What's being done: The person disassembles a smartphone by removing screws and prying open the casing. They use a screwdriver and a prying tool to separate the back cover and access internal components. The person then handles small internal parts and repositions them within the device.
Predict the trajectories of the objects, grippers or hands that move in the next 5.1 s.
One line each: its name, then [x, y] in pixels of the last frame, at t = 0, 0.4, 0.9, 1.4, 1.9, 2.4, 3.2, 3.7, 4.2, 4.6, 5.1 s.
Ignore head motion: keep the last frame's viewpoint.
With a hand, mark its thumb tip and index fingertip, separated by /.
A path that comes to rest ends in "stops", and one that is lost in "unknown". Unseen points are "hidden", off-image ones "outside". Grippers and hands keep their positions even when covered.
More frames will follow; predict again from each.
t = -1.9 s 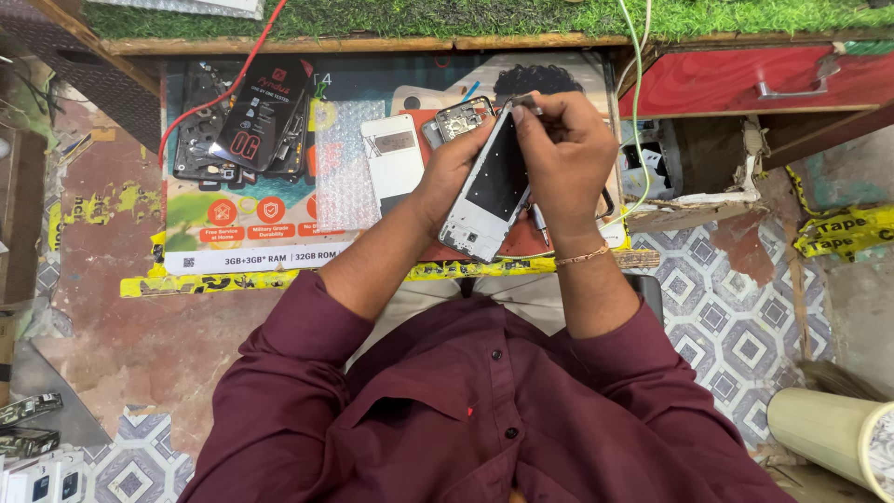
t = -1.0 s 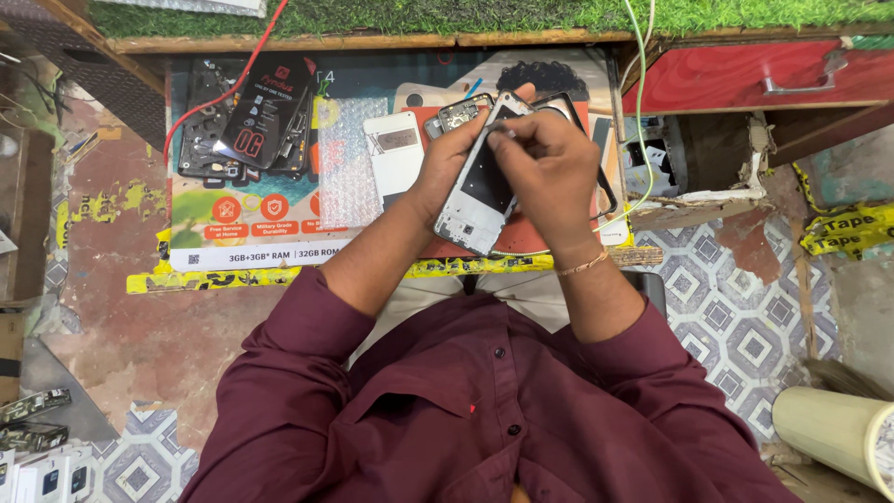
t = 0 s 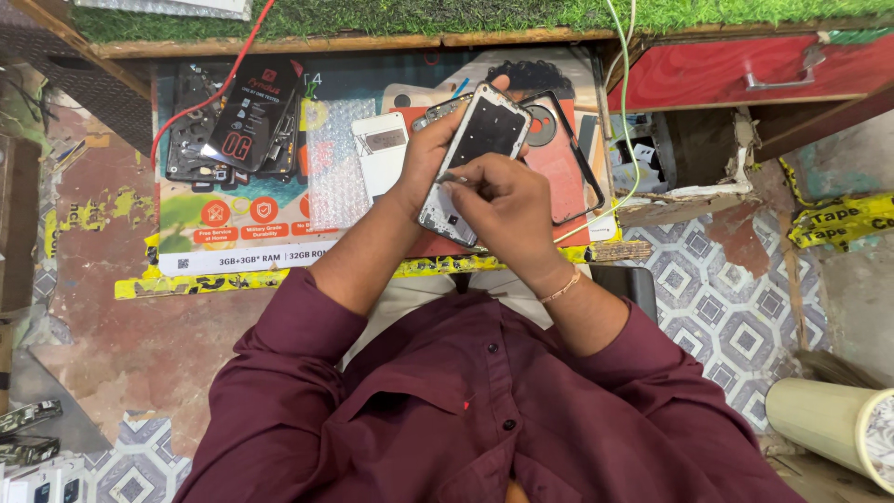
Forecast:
small flat metal blade: [448, 177] [434, 198] [491, 112] [507, 89] [510, 103] [494, 125] [452, 153] [439, 178] [436, 168] [424, 193] [442, 153]
left hand: [469, 102]/[505, 77] [462, 98]/[498, 76] [466, 104]/[509, 92] [473, 106]/[515, 133] [470, 111]/[513, 135] [474, 110]/[523, 119] [463, 103]/[507, 91] [460, 102]/[500, 82] [457, 93]/[501, 74] [454, 98]/[494, 81] [460, 89]/[494, 77]
right hand: [450, 186]/[452, 175] [439, 204]/[442, 194] [489, 126]/[496, 120] [502, 100]/[508, 99] [508, 108]/[513, 108] [495, 134]/[501, 128] [463, 160]/[469, 153] [440, 190]/[444, 181] [437, 181]/[442, 172] [432, 194]/[436, 186] [438, 174]/[440, 165]

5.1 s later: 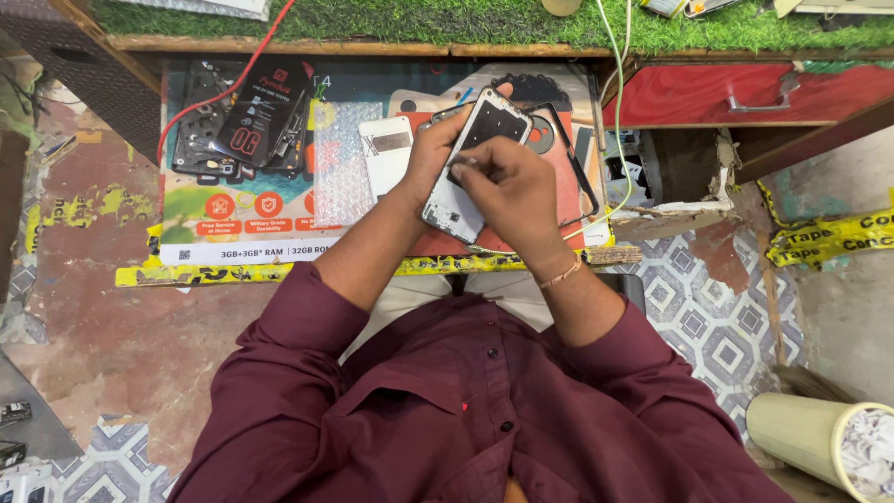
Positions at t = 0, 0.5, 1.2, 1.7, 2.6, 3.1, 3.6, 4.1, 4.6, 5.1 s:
silver and black phone frame: [476, 166] [474, 160] [451, 125] [459, 131] [453, 112] [431, 93] [434, 95] [416, 91] [431, 95] [451, 104]
blue-handled tool with metal shaft: hidden hidden hidden outside [641, 82] [479, 262] [472, 255] [479, 272] [473, 258] [470, 208]
small flat metal blade: [458, 161] [444, 190] [474, 230] [465, 240] stops
left hand: [474, 102]/[506, 92] [460, 98]/[501, 81] [403, 76]/[467, 65] [404, 79]/[476, 87] [404, 79]/[468, 65] [374, 73]/[456, 49] [376, 77]/[467, 49] [358, 69]/[449, 37] [374, 77]/[458, 58] [397, 85]/[482, 87]
right hand: [451, 181]/[454, 173] [443, 192]/[447, 184] [482, 215]/[485, 207] outside [672, 57]/[619, 68] [471, 244]/[465, 251] [460, 244]/[456, 245] [466, 262]/[467, 268] [460, 247]/[461, 245] [457, 197]/[465, 199]

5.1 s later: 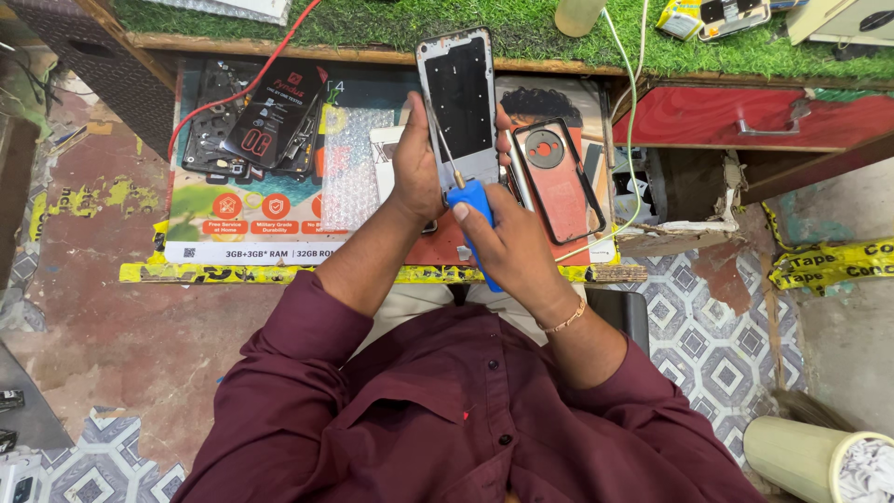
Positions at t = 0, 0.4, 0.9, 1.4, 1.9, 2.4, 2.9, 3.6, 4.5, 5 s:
silver and black phone frame: [460, 115] [459, 111] [458, 112] [456, 110] [459, 112] [437, 107] [468, 136] [466, 131] [440, 108] [422, 95]
blue-handled tool with metal shaft: [474, 219] [462, 198] [458, 200] [458, 199] [463, 202] [499, 260] [537, 233] [540, 239] [547, 238] [511, 261]
left hand: [406, 93]/[492, 99] [404, 95]/[494, 105] [402, 96]/[495, 107] [402, 98]/[491, 100] [408, 97]/[490, 99] [388, 76]/[469, 79] [435, 83]/[502, 117] [428, 78]/[496, 106] [388, 67]/[464, 79] [367, 57]/[447, 62]
right hand: [461, 208]/[469, 210] [450, 183]/[452, 187] [447, 185]/[449, 186] [451, 181]/[451, 187] [454, 189]/[455, 195] [482, 262]/[499, 250] [528, 254]/[553, 224] [526, 255]/[551, 227] [527, 252]/[554, 228] [497, 274]/[523, 247]

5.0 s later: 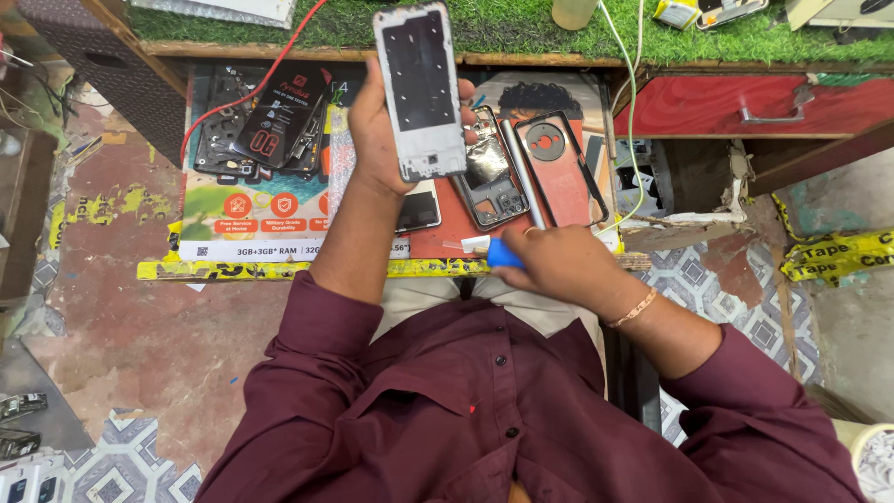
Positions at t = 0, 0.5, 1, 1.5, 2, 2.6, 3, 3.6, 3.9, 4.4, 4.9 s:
silver and black phone frame: [420, 92] [414, 88] [398, 88] [402, 88] [392, 86] [408, 87] [405, 89] [405, 88] [401, 85] [412, 90] [475, 145]
blue-handled tool with metal shaft: [513, 254] [508, 246] [471, 255] [483, 259] [477, 259] [477, 265] [464, 267] [459, 263] [462, 269] [460, 260] [545, 158]
left hand: [365, 56]/[443, 58] [361, 63]/[436, 48] [344, 69]/[413, 31] [347, 64]/[421, 29] [335, 60]/[411, 23] [358, 59]/[431, 39] [352, 66]/[422, 37] [349, 66]/[420, 34] [347, 65]/[418, 33] [361, 68]/[430, 41] [460, 105]/[505, 128]
right hand: [499, 268]/[525, 240] [492, 252]/[510, 239] [456, 254]/[466, 251] [467, 257]/[476, 252] [459, 258]/[472, 251] [461, 259]/[478, 262] [450, 259]/[462, 266] [442, 255]/[455, 261] [446, 260]/[456, 265] [443, 249]/[455, 252] [536, 152]/[530, 132]

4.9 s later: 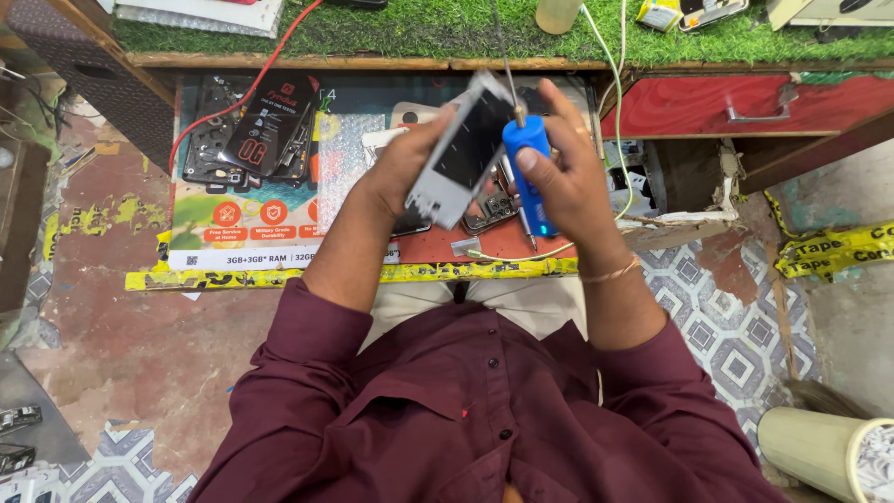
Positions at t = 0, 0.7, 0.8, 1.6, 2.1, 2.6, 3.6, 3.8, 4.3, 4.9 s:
silver and black phone frame: [462, 149] [457, 134] [450, 138] [461, 153] [457, 150] [454, 147] [452, 142] [450, 142] [451, 141] [446, 137]
blue-handled tool with metal shaft: [531, 161] [485, 229] [477, 236] [477, 218] [477, 230] [467, 232] [463, 226] [464, 233] [459, 226] [454, 227]
left hand: [446, 110]/[492, 132] [390, 93]/[468, 80] [386, 86]/[481, 81] [412, 95]/[466, 61] [404, 90]/[461, 54] [401, 92]/[452, 54] [397, 97]/[447, 54] [394, 96]/[446, 53] [395, 99]/[444, 53] [385, 101]/[436, 56]
right hand: [521, 155]/[516, 135] [486, 202]/[470, 211] [476, 212]/[462, 217] [466, 204]/[476, 215] [464, 214]/[479, 224] [454, 214]/[462, 230] [449, 213]/[463, 223] [449, 217]/[464, 231] [446, 213]/[462, 220] [441, 215]/[460, 218]

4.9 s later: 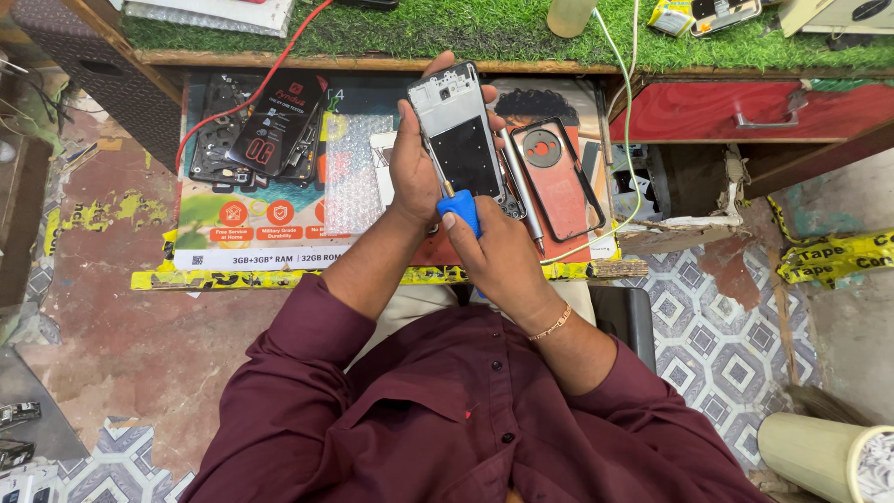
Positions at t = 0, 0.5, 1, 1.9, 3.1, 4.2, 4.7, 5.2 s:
silver and black phone frame: [455, 137] [457, 139] [454, 140] [429, 122] [454, 140] stops
blue-handled tool with metal shaft: [462, 228] [464, 226] [471, 233] [465, 257] [471, 241] [458, 245] [460, 245] [468, 240]
left hand: [395, 100]/[447, 55] [401, 102]/[452, 63] [397, 94]/[453, 53] [364, 76]/[411, 27] [397, 95]/[454, 54] [382, 106]/[431, 58] [377, 105]/[427, 55] [378, 107]/[436, 60]
right hand: [449, 216]/[468, 219] [452, 214]/[467, 217] [456, 224]/[477, 224] [451, 250]/[473, 249] [458, 234]/[476, 228] [446, 238]/[467, 232] [446, 237]/[467, 233] [456, 235]/[477, 235]

